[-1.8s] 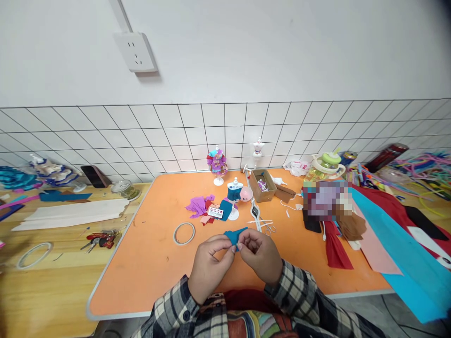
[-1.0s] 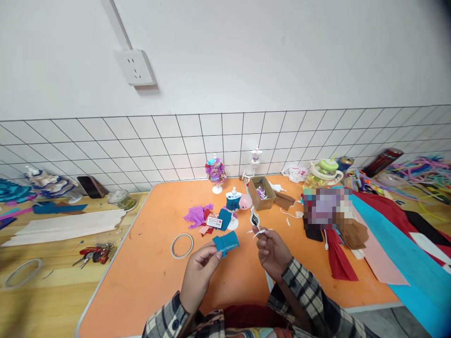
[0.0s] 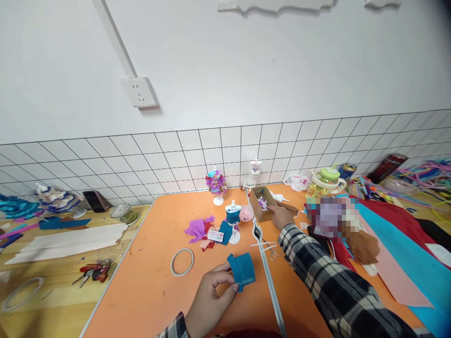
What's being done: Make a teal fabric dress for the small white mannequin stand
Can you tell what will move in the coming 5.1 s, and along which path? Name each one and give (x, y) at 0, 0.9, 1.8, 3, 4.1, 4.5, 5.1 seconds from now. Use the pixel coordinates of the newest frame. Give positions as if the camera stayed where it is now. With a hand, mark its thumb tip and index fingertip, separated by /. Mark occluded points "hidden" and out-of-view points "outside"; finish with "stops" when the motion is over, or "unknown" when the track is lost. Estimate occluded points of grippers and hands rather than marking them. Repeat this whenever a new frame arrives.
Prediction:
teal fabric strip: (242, 269) (244, 280) (243, 266) (245, 263) stops
left hand: (239, 285)/(239, 295) (225, 272)/(243, 304) (233, 249)/(230, 246) (247, 300)/(249, 296) (241, 290)/(241, 290) (244, 315)/(250, 299) (245, 318)/(251, 295)
right hand: (276, 216)/(267, 206) (257, 273)/(250, 273) (261, 297)/(247, 285) (254, 298)/(253, 295) (250, 289)/(252, 291) (249, 289)/(250, 291) (260, 295)/(256, 284)

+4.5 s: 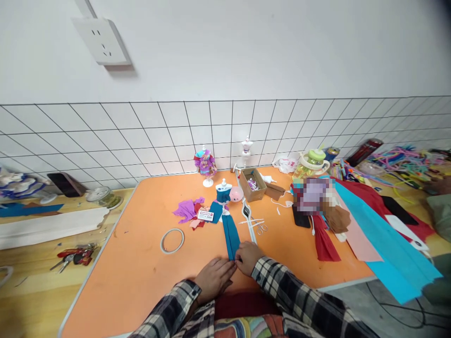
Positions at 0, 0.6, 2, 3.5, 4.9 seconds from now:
teal fabric strip: (230, 237) (231, 238) (233, 243) (234, 255) (223, 260)
left hand: (232, 282)/(238, 269) (233, 285)/(238, 266) (231, 267)/(235, 253) (230, 281)/(229, 251) (240, 249)/(240, 241)
right hand: (237, 261)/(238, 262) (246, 265)/(243, 257) (241, 269)/(237, 266) (247, 255)/(244, 236) (249, 252)/(243, 239)

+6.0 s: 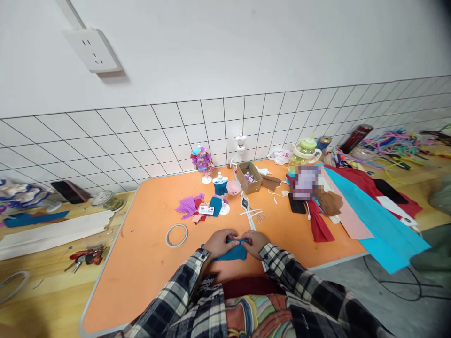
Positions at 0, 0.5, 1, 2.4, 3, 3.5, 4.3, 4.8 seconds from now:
teal fabric strip: (230, 253) (230, 252) (232, 249) (231, 247) (230, 249) (226, 248) (231, 249) (227, 244)
left hand: (238, 243)/(237, 238) (233, 243)/(234, 239) (229, 243)/(232, 240) (221, 241)/(229, 240) (220, 242)/(227, 243) (238, 260)/(239, 243) (221, 246)/(227, 230) (219, 248)/(227, 228)
right hand: (243, 244)/(241, 242) (241, 243)/(241, 244) (242, 245)/(238, 233) (249, 241)/(245, 243) (251, 242)/(246, 243) (253, 250)/(245, 246) (237, 245)/(225, 238) (253, 266)/(240, 262)

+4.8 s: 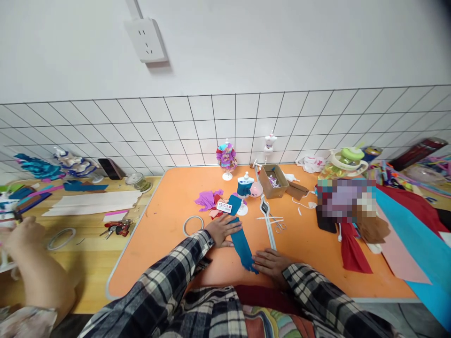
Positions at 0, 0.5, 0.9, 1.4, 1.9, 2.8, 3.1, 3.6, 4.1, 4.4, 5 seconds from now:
teal fabric strip: (241, 245) (243, 243) (243, 245) (243, 241) (263, 247) (254, 235) (247, 225) (249, 225) (256, 242) stops
small white mannequin stand with teal bodice: (245, 189) (245, 189) (245, 189) (245, 189) (245, 189) (243, 182) (236, 180) (239, 191) stops
left hand: (234, 248)/(244, 229) (245, 268)/(252, 241) (248, 247)/(253, 230) (232, 240)/(238, 234) (248, 255)/(254, 249) (239, 203)/(239, 203) (238, 201)/(238, 203) (239, 204)/(240, 207) (233, 209)/(235, 197) (243, 256)/(251, 254) (247, 273)/(254, 271)
right hand: (266, 274)/(252, 266) (259, 272)/(251, 266) (264, 245)/(253, 235) (291, 227)/(286, 221) (270, 222)/(265, 220) (245, 228)/(243, 217) (242, 228)/(240, 220) (246, 232)/(242, 227) (260, 244)/(253, 238) (282, 226)/(277, 222) (276, 222)/(275, 223)

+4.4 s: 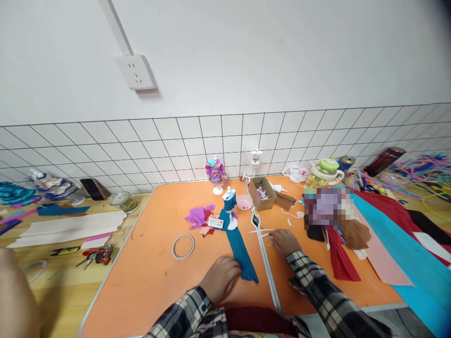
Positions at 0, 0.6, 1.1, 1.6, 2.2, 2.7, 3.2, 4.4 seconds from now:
short white tape strip: hidden hidden (246, 246) (243, 248) (244, 248) (237, 243) (238, 252) (246, 265)
left hand: (236, 277)/(244, 274) (240, 296)/(248, 293) (250, 250)/(249, 245) (242, 248)/(244, 253) (241, 249)/(243, 253) (238, 243)/(241, 248) (240, 257)/(241, 253) (248, 270)/(250, 266)
right hand: (274, 239)/(269, 235) (268, 236)/(267, 237) (248, 249)/(248, 249) (247, 252)/(244, 246) (245, 249)/(245, 248) (253, 235)/(249, 236) unknown

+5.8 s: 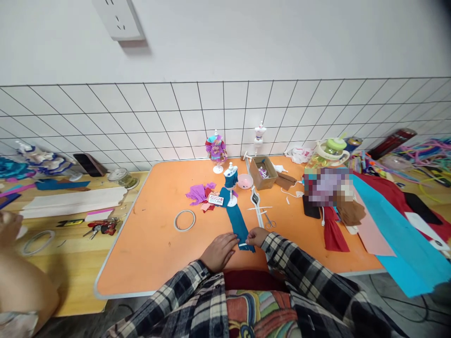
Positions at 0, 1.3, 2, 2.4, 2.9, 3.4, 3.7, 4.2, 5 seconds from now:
short white tape strip: (242, 244) (244, 244) (245, 242) (245, 242) (245, 242) (245, 241) (243, 239) (241, 235) (244, 239)
left hand: (233, 251)/(240, 241) (235, 253)/(242, 244) (236, 254)/(243, 243) (236, 254)/(242, 244) (236, 254)/(243, 244) (235, 254)/(242, 245) (234, 251)/(240, 242) (233, 239)/(236, 229) (242, 242)/(245, 242)
right hand: (246, 243)/(249, 245) (245, 240)/(249, 242) (251, 240)/(251, 241) (250, 241)/(254, 239) (251, 242)/(254, 240) (250, 240)/(254, 240) (258, 236)/(254, 234) (249, 235)/(244, 232) (244, 230)/(244, 233)

